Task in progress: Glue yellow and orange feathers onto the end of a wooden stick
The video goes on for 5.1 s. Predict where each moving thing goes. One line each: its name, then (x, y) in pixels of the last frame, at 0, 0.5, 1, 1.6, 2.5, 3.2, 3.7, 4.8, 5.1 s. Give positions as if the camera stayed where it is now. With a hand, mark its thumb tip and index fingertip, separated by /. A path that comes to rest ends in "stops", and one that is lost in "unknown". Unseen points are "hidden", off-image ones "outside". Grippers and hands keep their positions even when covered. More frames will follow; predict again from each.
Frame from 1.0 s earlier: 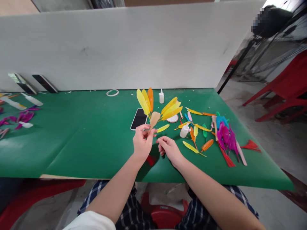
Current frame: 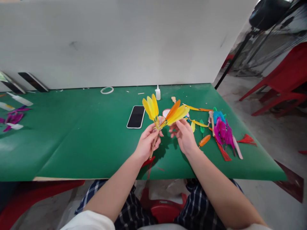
left hand: (160, 131)/(161, 125) (162, 130)/(160, 129) (162, 130)/(161, 130) (163, 131)/(163, 130) (164, 132)/(164, 133) (164, 133)/(165, 132) (164, 133)/(165, 132) (166, 135)/(165, 138) (167, 135)/(165, 140)
right hand: (176, 121)/(174, 121) (167, 126)/(166, 125) (166, 126)/(165, 127) (172, 122)/(169, 126) unknown

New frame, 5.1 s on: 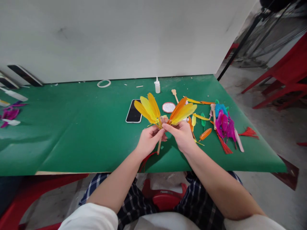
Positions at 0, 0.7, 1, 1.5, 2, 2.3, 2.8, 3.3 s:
wooden stick with yellow and orange feathers and red tassel: (164, 121) (169, 118) (166, 120) (161, 124) (175, 115) (166, 122) (160, 132) (161, 134)
left hand: (166, 129)/(164, 134) (169, 132)/(171, 135) (169, 134)/(170, 138) (153, 119)/(145, 112) (172, 146)/(172, 133) (178, 208)/(180, 200) (172, 172)/(171, 171) (173, 159)/(169, 157)
right hand: (164, 125)/(164, 124) (169, 120)/(168, 117) (165, 122)/(164, 124) (160, 128)/(157, 123) (171, 119)/(170, 120) (167, 124)/(165, 126) (157, 135)/(164, 140) (193, 123)/(195, 128)

